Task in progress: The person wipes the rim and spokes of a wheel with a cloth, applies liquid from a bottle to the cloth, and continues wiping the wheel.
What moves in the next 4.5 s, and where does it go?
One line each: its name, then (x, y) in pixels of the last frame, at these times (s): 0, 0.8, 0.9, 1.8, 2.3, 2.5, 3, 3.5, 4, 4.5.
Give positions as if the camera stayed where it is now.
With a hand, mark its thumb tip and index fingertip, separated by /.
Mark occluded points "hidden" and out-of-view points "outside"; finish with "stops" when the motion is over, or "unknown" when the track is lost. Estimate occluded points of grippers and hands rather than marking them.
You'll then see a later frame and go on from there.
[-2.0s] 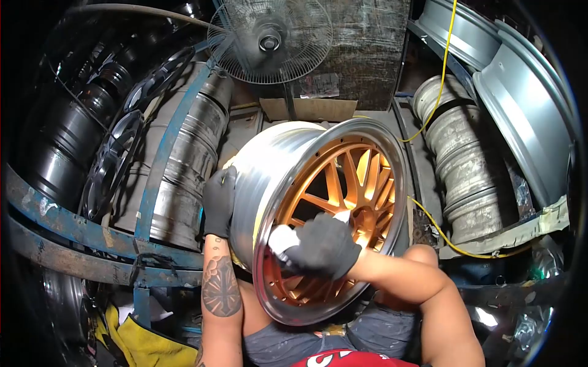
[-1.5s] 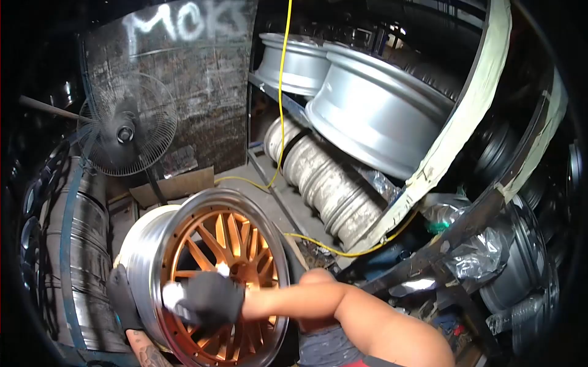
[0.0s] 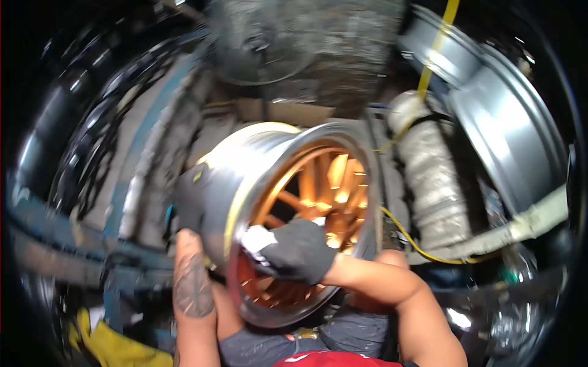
copper-spoked alloy wheel with silver rim: (289, 220) (289, 219) (288, 219) (286, 219) (289, 214) (293, 214) (285, 219) (302, 230) stops
white wiping cloth: (259, 240) (274, 201) (263, 228) (299, 163) (343, 220) (331, 279) (320, 285) (325, 273) (316, 309) (327, 312)
left hand: (205, 169)/(202, 170) (208, 165)/(207, 170) (209, 164)/(207, 170) (207, 167)/(208, 166) (198, 176)/(198, 175) (200, 174)/(200, 170) (193, 180)/(194, 178) (221, 198)/(223, 173) (301, 304)/(317, 260) (322, 324)/(323, 317)
right hand: (265, 239)/(278, 236) (271, 225)/(282, 221) (271, 228)/(283, 222) (276, 204)/(288, 199) (345, 228)/(331, 215) (329, 282)/(320, 272) (332, 267)/(310, 256) (352, 251)/(324, 242) (338, 275)/(305, 273) (334, 307)/(317, 283)

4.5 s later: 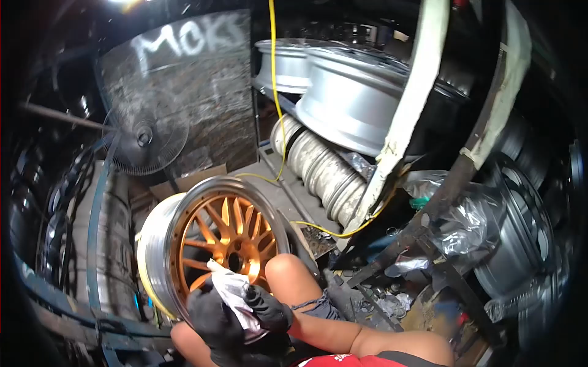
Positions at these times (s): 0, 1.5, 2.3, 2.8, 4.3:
copper-spoked alloy wheel with silver rim: (216, 250) (224, 264) stops
white wiping cloth: (235, 295) (187, 217) (181, 230) (178, 268) (185, 214)
left hand: (230, 302)/(224, 293) (141, 237)/(140, 237) (142, 234)/(142, 234) stops
right hand: (242, 292)/(226, 282) (180, 231)/(192, 228) (183, 244)/(188, 240) (182, 264)/(189, 255) (178, 237)/(187, 233)

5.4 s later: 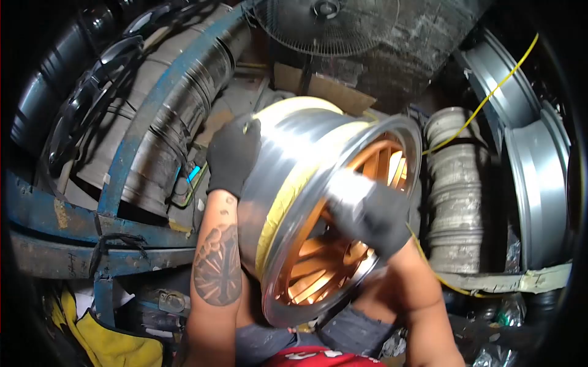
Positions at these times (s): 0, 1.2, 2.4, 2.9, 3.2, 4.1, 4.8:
copper-spoked alloy wheel with silver rim: (326, 209) (327, 215) (336, 199) (340, 207) (338, 215) (328, 209) (325, 210)
white wiping cloth: (347, 191) (338, 199) (408, 185) (416, 180) (417, 197) (378, 157) (409, 185)
left hand: (255, 123)/(250, 120) (254, 123)/(248, 120) (242, 138)/(237, 142) (243, 133)/(245, 131) (245, 133)/(243, 130) (255, 126)/(251, 128) (247, 132)/(241, 141)
right hand: (342, 198)/(347, 191) (334, 211)/(344, 201) (407, 181)/(399, 175) (422, 170)/(414, 163) (429, 181)/(415, 172) (365, 176)/(367, 173) (412, 189)/(405, 181)

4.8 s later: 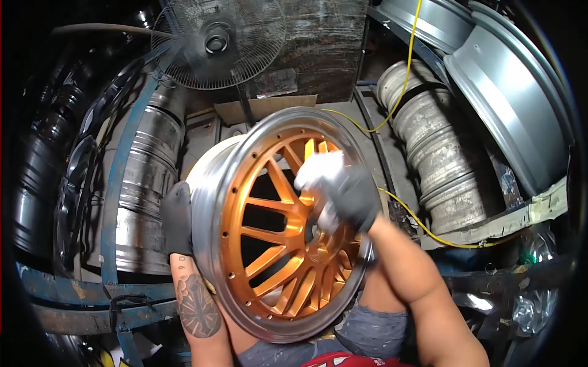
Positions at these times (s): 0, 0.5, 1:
white wiping cloth: (320, 176) (350, 186) (357, 188)
right hand: (321, 180)/(317, 174) (347, 159)/(337, 166) (362, 157)/(353, 161)

